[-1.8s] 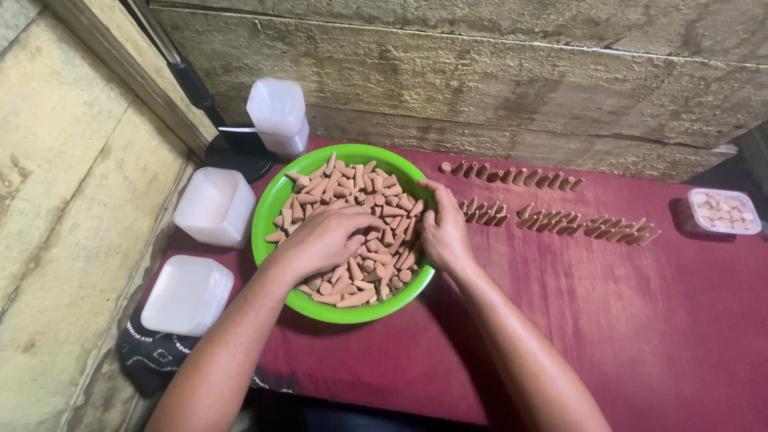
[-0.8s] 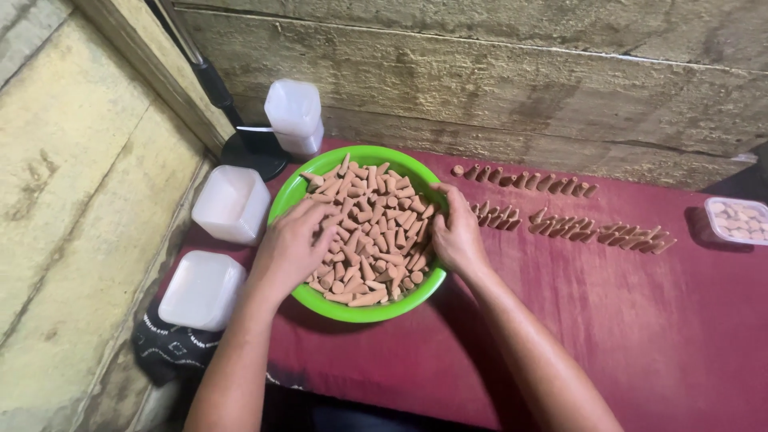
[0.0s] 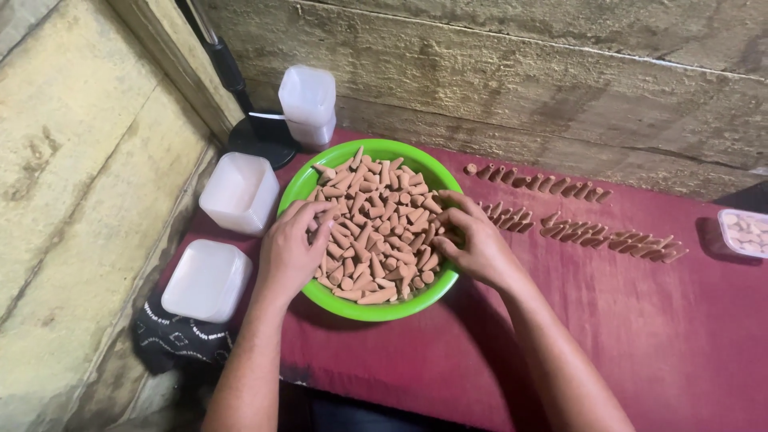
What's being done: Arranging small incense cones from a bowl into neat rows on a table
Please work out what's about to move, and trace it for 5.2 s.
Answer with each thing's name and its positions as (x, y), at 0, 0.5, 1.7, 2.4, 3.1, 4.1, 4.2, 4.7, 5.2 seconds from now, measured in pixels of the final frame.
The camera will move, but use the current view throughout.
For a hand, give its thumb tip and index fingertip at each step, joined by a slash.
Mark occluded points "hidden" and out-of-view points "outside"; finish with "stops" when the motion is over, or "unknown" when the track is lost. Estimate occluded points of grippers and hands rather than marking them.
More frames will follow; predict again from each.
small brown incense cone: (328, 214) (327, 214) (321, 261) (328, 279) (475, 260) (469, 223) stops
small brown incense cone: (439, 228) (444, 238) (422, 221) (472, 239) (544, 265) (482, 221) stops
left hand: (329, 225)/(330, 207) (329, 224)/(331, 208) (319, 269)/(314, 259) (335, 283)/(322, 271) (477, 268)/(482, 258) (476, 227)/(470, 220) (475, 228)/(468, 221) (471, 232)/(467, 223) (470, 234)/(466, 225)
right hand: (433, 245)/(434, 229) (452, 253)/(456, 232) (436, 226)/(440, 226) (483, 246)/(490, 243) (548, 277)/(547, 266) (490, 231)/(493, 228) stops

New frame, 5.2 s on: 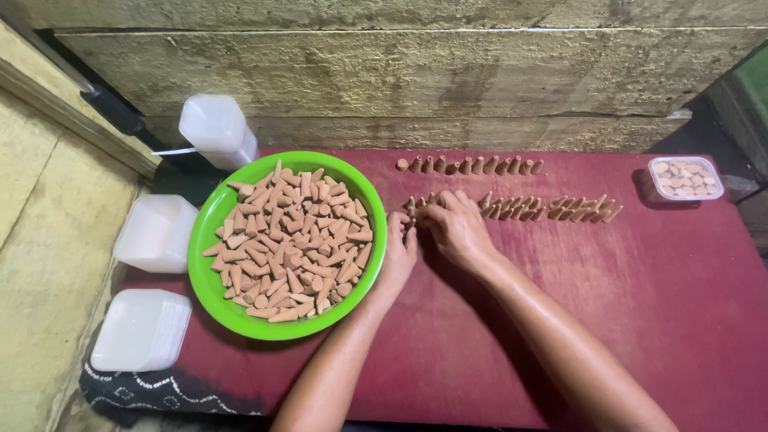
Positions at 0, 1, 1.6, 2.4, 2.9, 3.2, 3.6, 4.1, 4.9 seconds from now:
left hand: (412, 230)/(406, 222) (414, 287)/(398, 235) (294, 357)/(294, 338) (215, 301)/(207, 282) (212, 305)/(181, 276) (223, 281)/(213, 250) (277, 232)/(273, 192) (296, 316)/(323, 278) (275, 194)/(265, 184)
right hand: (427, 224)/(426, 222) (458, 236)/(455, 229) (399, 250)/(394, 246) (264, 219)/(267, 205) (277, 260)/(281, 249) (335, 232)/(332, 221) (331, 229)/(327, 215) (335, 226)/(335, 218) (328, 226)/(324, 215)

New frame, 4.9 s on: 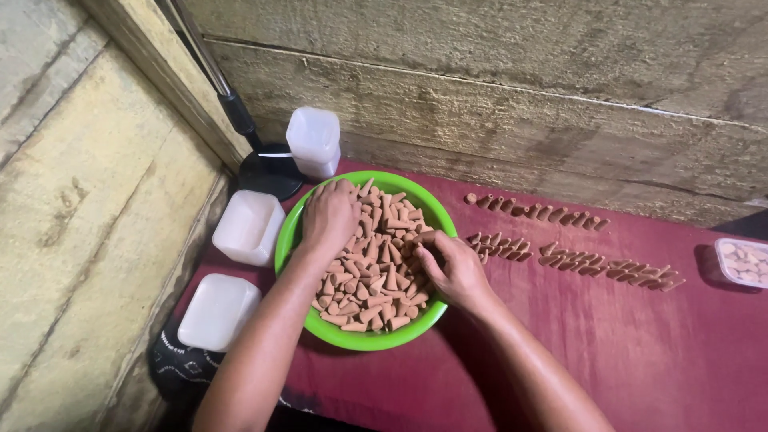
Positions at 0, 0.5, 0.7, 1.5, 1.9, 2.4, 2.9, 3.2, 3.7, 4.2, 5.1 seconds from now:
small brown incense cone: hidden hidden (363, 263) (506, 278) (506, 261) (507, 251) (503, 254) (501, 255) stops
small brown incense cone: (412, 242) (415, 242) (420, 253) (543, 295) (521, 266) (514, 254) (509, 251) (510, 251) (506, 260) stops
left hand: (356, 206)/(349, 196) (350, 223)/(350, 211) (362, 272)/(363, 260) (504, 289)/(502, 283) (503, 267)/(501, 262) (496, 258)/(498, 251) (499, 248)/(503, 248) (497, 251)/(501, 248) (481, 268)/(476, 261) (359, 303)/(378, 290) (320, 301)/(329, 267)
right hand: (415, 249)/(413, 239) (415, 253)/(414, 239) (428, 263)/(425, 260) (547, 303)/(549, 294) (529, 274)/(531, 266) (517, 269)/(520, 266) (512, 265)/(515, 262) (513, 268)/(514, 258) (522, 267)/(526, 264) (453, 267)/(440, 253) (377, 227)/(362, 207)

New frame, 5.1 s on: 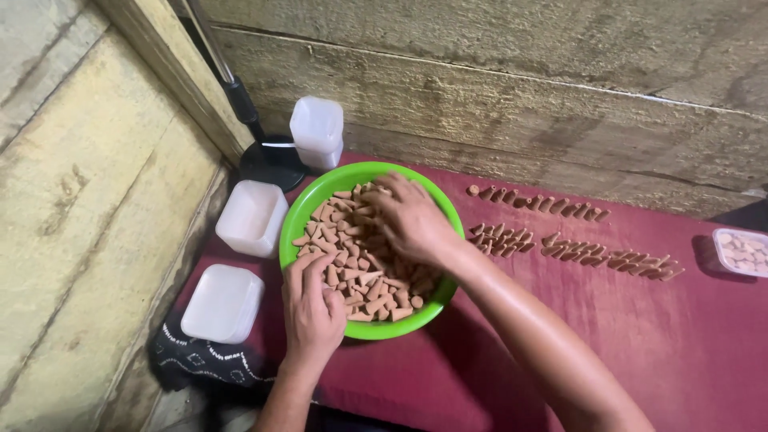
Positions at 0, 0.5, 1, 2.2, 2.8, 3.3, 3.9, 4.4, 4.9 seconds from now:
small brown incense cone: hidden hidden (363, 219) (320, 225) (319, 226) (320, 224) (319, 224) (324, 225) (333, 189)
left hand: (322, 291)/(331, 256) (377, 271)/(370, 254) (356, 220)/(351, 222) (306, 226)/(305, 228) (309, 226)/(307, 229) (306, 227)/(307, 227) (308, 225)/(307, 226) (312, 227)/(310, 227) (326, 184)/(319, 188)
right hand: (377, 217)/(362, 197) (420, 221)/(412, 202) (421, 224)/(414, 205) (387, 298)/(369, 244) (368, 223)/(367, 208) (366, 317)/(353, 239) (372, 222)/(371, 201) (362, 283)/(362, 241) (359, 209)/(365, 198)

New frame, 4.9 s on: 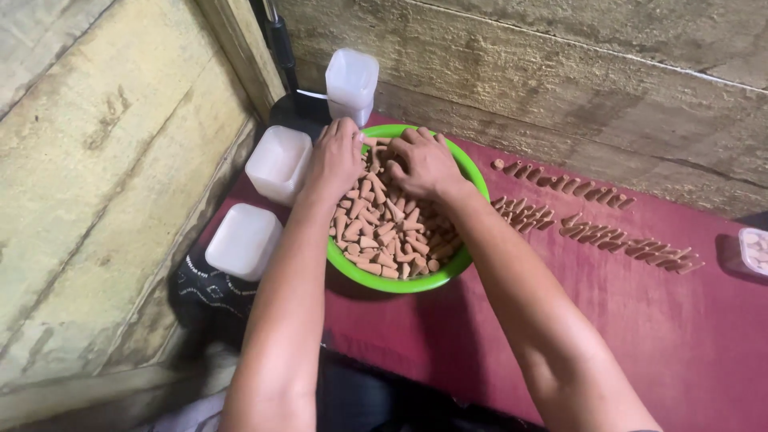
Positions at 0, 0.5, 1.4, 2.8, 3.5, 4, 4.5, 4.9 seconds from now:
small brown incense cone: (367, 142) (357, 132) (358, 136) (361, 134) (362, 134) (363, 138) (353, 136) (353, 135)
left hand: (361, 135)/(354, 138) (346, 127)/(344, 130) (349, 130)/(346, 132) (353, 129)/(351, 132) (355, 129)/(352, 133) (355, 133)/(352, 136) (342, 132)/(341, 136) (344, 132)/(341, 134)
right hand: (389, 166)/(395, 157) (366, 239)/(374, 205) (385, 231)/(387, 191) (360, 259)/(339, 225) (409, 271)/(410, 207) (386, 231)/(381, 185) (393, 188)/(395, 166) (353, 202)/(356, 196)

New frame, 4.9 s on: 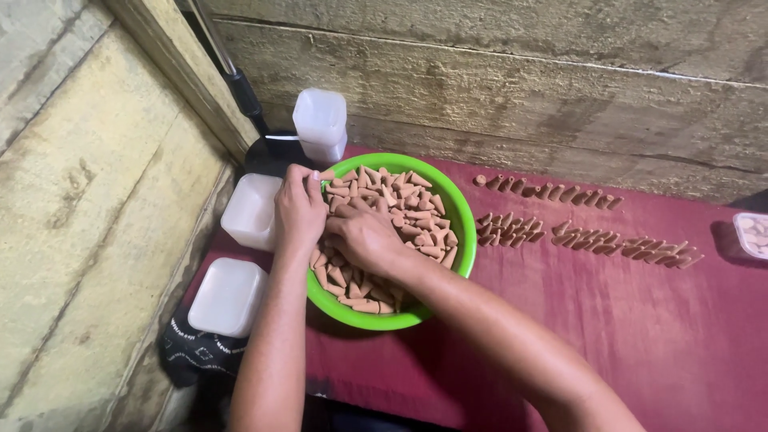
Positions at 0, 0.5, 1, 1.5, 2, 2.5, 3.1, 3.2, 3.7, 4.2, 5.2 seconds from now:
small brown incense cone: (324, 175) (328, 178) (328, 179) (341, 185) (438, 243) (526, 273) (537, 254) (538, 252) (545, 240) (549, 240) (541, 249)
small brown incense cone: hidden hidden hidden (427, 272) (538, 292) (569, 290) (555, 247) (552, 245) (549, 242) (549, 243) (552, 250)
left hand: (315, 173)/(312, 176) (318, 176)/(315, 178) (318, 175)/(315, 178) (339, 183)/(331, 181) (429, 246)/(429, 240) (513, 275)/(511, 276) (539, 240)/(531, 241) (534, 242)/(530, 240) (535, 241)/(529, 239) (535, 238)/(532, 240) (355, 245)/(346, 225)
right hand: (333, 242)/(335, 236) (402, 197)/(407, 199) (347, 267)/(354, 262) (429, 274)/(430, 274) (543, 293)/(536, 285) (565, 298)/(561, 285) (546, 258)/(549, 251) (545, 256)/(548, 247) (541, 252)/(548, 249) (540, 252)/(548, 249) (424, 243)/(425, 216)

